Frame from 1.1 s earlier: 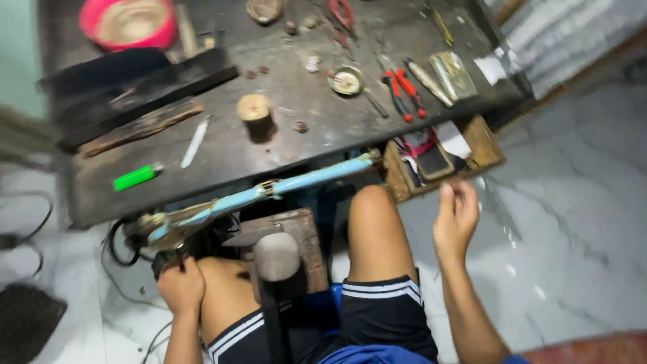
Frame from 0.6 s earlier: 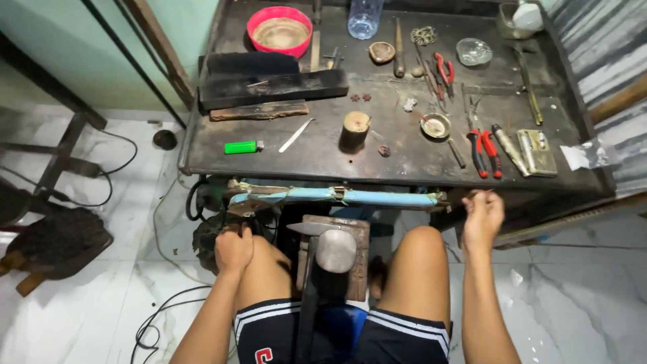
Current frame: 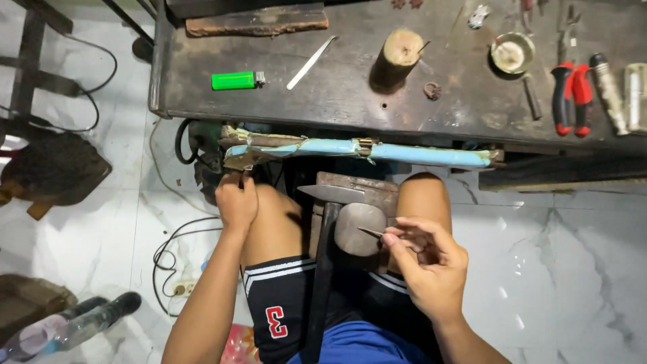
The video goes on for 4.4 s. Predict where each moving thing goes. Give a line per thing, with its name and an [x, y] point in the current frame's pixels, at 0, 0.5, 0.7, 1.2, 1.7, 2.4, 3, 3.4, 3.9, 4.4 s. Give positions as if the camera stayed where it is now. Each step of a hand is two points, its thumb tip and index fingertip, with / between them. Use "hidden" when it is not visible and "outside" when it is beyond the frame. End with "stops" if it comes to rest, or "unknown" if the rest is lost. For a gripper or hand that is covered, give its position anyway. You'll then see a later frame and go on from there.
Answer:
black-handled hammer: [323, 253] [323, 253] [323, 253] [326, 264] [289, 291] [344, 280] [337, 283] [336, 304] [338, 283] [331, 315]
thin metal rod: [372, 233] [372, 239] [376, 241] [371, 252] [367, 247] hidden hidden hidden hidden hidden
left hand: [244, 175]/[244, 178] [241, 198]/[240, 202] [280, 243]/[277, 258] [322, 285]/[343, 308] [304, 337]/[297, 310] [349, 328]/[344, 296] [343, 334]/[337, 316] [344, 349]/[334, 338] [341, 336]/[331, 325] [343, 360]/[331, 352]
right hand: [389, 239]/[399, 226] [391, 252]/[396, 241] [394, 254]/[399, 239] [379, 271]/[387, 260] [372, 260]/[359, 265] [350, 267]/[348, 275] [344, 268]/[343, 262] stops

